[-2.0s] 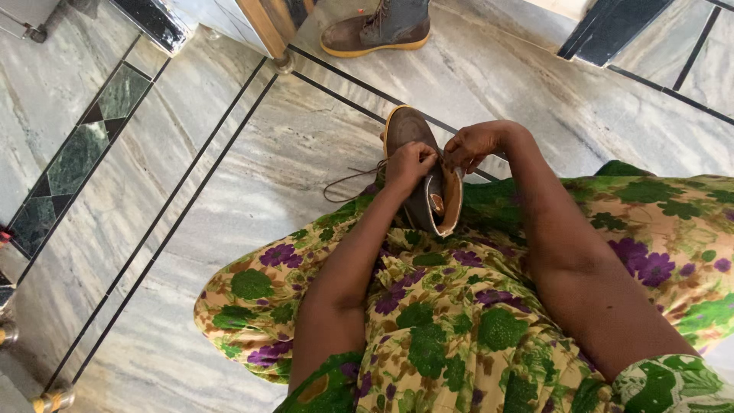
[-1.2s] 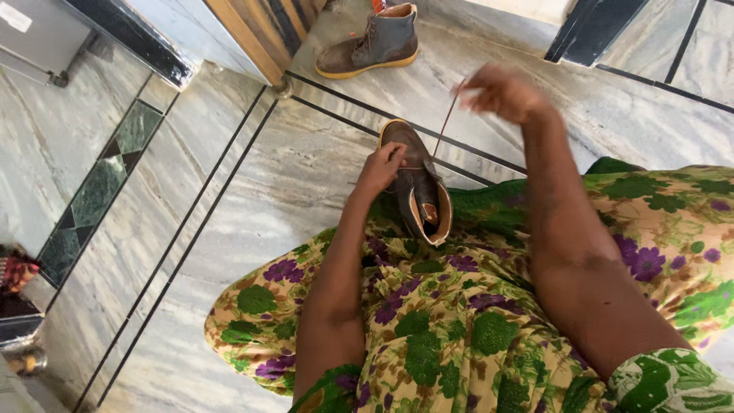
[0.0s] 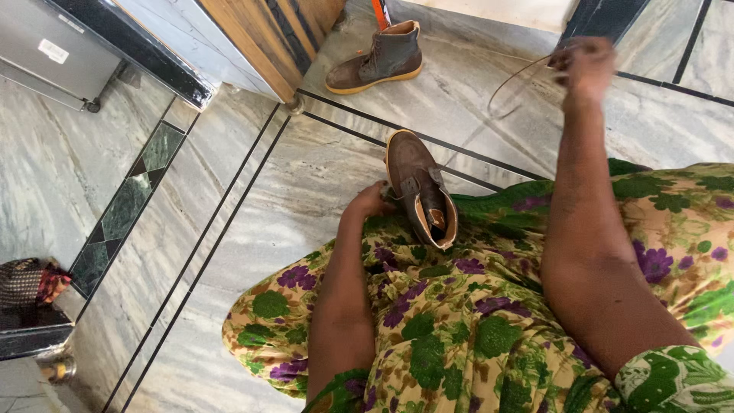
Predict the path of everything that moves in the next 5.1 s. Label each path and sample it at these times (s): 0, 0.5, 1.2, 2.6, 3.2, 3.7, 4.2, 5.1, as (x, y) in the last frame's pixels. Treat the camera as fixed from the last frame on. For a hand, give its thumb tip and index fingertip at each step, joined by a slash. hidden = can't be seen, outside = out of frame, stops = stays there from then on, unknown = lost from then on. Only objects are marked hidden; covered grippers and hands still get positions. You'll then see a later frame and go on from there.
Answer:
brown shoelace: (490, 115) (475, 164) (511, 138) (517, 142) (514, 141) (513, 143) (510, 146) (508, 147)
left hand: (393, 208)/(385, 183) (376, 165)/(377, 177) (409, 179)/(388, 182) (401, 207)/(387, 202) (400, 195)/(387, 199) (388, 201)/(388, 197) (396, 198)/(396, 193) (389, 183)/(388, 185)
right hand: (571, 49)/(566, 43) (440, 134)/(433, 128) (418, 189)/(414, 182) (420, 171)/(414, 165) (409, 167)/(411, 164) (402, 182)/(401, 176) (399, 183)/(409, 174) (398, 181)/(408, 175)

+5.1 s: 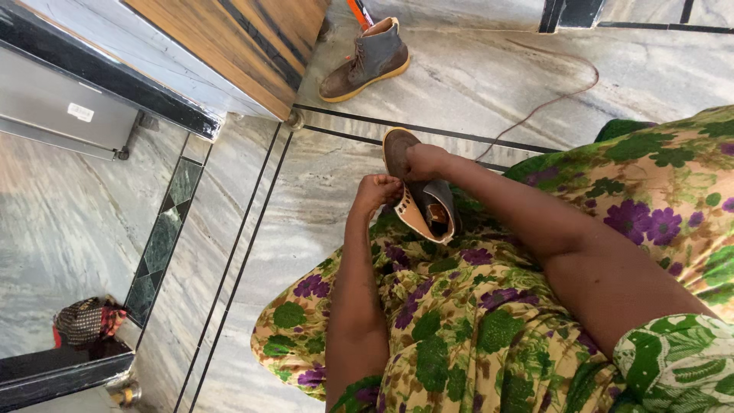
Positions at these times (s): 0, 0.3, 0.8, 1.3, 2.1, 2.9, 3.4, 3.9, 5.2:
brown shoelace: (516, 125) (516, 125) (418, 168) (389, 177) (392, 182) (397, 180) (404, 174) (391, 190) (407, 172)
left hand: (398, 182)/(399, 184) (398, 184)/(401, 186) (348, 158)/(350, 163) (250, 162)/(247, 157) (151, 214)/(134, 191) (154, 212)/(137, 192) (140, 214)/(126, 195) (322, 148)/(326, 152) (404, 184)/(403, 182)
right hand: (407, 179)/(417, 171) (410, 176)/(419, 175) (454, 172)/(440, 165) (453, 139)/(456, 137) (456, 63)/(443, 65) unknown

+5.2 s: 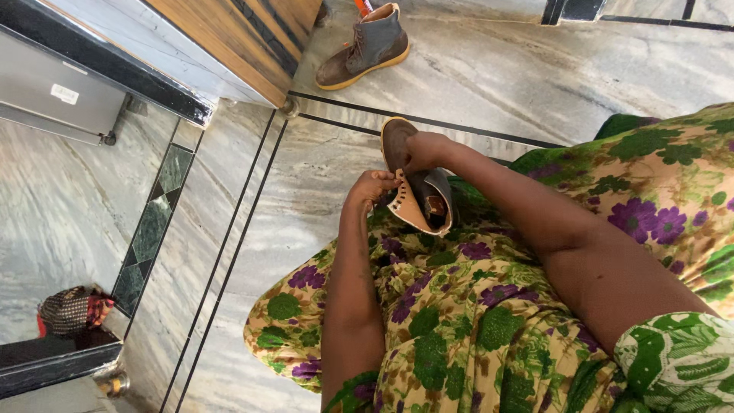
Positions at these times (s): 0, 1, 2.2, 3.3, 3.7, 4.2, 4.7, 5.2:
right hand: (407, 174)/(415, 164) (407, 181)/(409, 175) (407, 176)/(412, 172) (415, 181)/(421, 181) (411, 168)/(414, 169) (416, 177)/(417, 172) stops

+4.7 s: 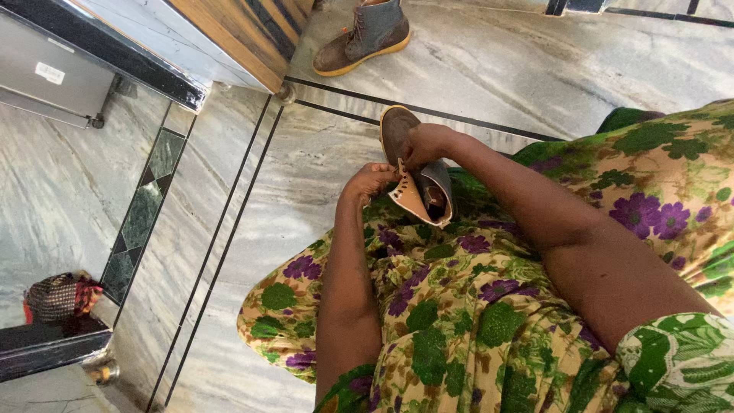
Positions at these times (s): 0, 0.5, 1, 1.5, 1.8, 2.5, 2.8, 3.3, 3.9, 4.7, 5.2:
brown and grey boot with yellow sole: (416, 173) (417, 173) (401, 170) (401, 170) (401, 170) (405, 187) (409, 184) (416, 184) (421, 180) (433, 169) (435, 168)
brown shoelace: (401, 163) (401, 167) (365, 180) (288, 151) (214, 124) (366, 204) (370, 198) (404, 162) (418, 149) (433, 140) (433, 140)
left hand: (400, 176)/(399, 175) (400, 169)/(401, 171) (327, 116)/(337, 122) (79, 94)/(91, 90) (119, 38)/(128, 43) (327, 71)/(335, 67) (357, 58)/(366, 53) (407, 126)/(405, 127) (414, 146)/(414, 153) (429, 140)/(426, 142) (427, 140)/(426, 143)
right hand: (410, 168)/(410, 164) (410, 167)/(410, 166) (359, 136)/(359, 148) (175, 161)/(149, 173) (222, 267)/(201, 272) (405, 185)/(401, 179) (415, 190)/(421, 179) (442, 173)/(443, 169) (445, 162)/(446, 162) (451, 139)/(445, 138) (448, 139)/(444, 140)

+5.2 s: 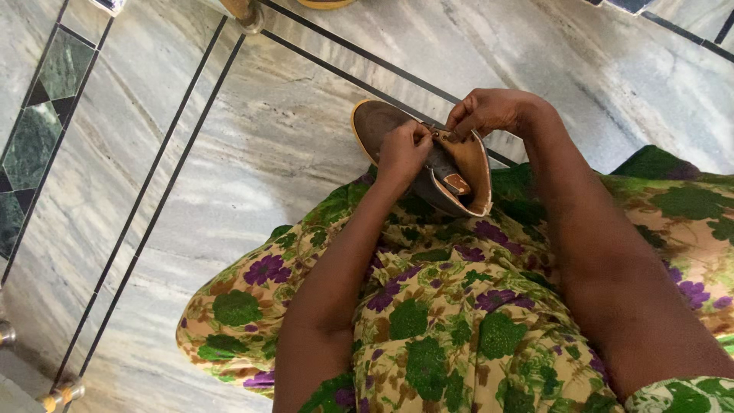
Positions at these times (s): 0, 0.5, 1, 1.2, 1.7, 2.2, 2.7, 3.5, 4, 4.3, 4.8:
brown and grey boot with yellow sole: (430, 166) (430, 165) (427, 166) (428, 165) (426, 165) (421, 163) (425, 169) (425, 169) (422, 163) (402, 152) (415, 158)
brown shoelace: (435, 135) (436, 133) (434, 133) (434, 132) (431, 133) (426, 130) (408, 89) (444, 123) (448, 127) (439, 126) (448, 130)
left hand: (429, 135)/(426, 137) (429, 136)/(427, 136) (427, 138)/(424, 139) (427, 137)/(424, 138) (425, 138)/(423, 137) (420, 138)/(418, 136) (434, 109)/(439, 95) (397, 180)/(385, 181) (372, 166)/(366, 173) (348, 163)/(347, 171) (370, 145)/(363, 148)
right hand: (453, 140)/(447, 139) (452, 138)/(446, 137) (447, 139)/(443, 136) (448, 141)/(440, 135) (441, 134)/(434, 134) (434, 108)/(434, 116) (427, 63)/(418, 51) outside outside unknown

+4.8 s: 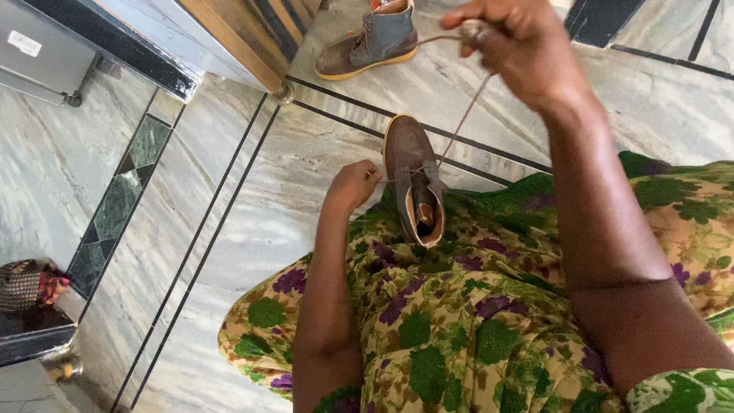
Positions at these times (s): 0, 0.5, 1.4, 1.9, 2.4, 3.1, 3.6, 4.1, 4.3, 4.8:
brown and grey boot with yellow sole: (413, 179) (416, 198) (417, 185) (414, 184) (414, 174) (415, 190) stops
brown shoelace: (444, 154) (326, 239) (409, 166) (401, 171) (433, 121) (405, 180) (406, 176) (404, 176) (406, 174) (383, 161)
left hand: (380, 174)/(375, 177) (407, 173)/(398, 176) (408, 191)/(402, 191) (405, 187)/(400, 188) (401, 188)/(399, 187) (398, 187)/(398, 183) (401, 186)/(402, 183) (399, 178)/(400, 177) (400, 177)/(401, 177) (379, 158)/(380, 160)
right hand: (470, 29)/(456, 28) (288, 127)/(259, 111) (406, 128)/(394, 135) (388, 141)/(378, 141) (495, 43)/(486, 44) (411, 183)/(411, 180) (416, 177)/(418, 174) (411, 177)/(418, 174) (407, 176)/(415, 173) (389, 169)/(390, 164)

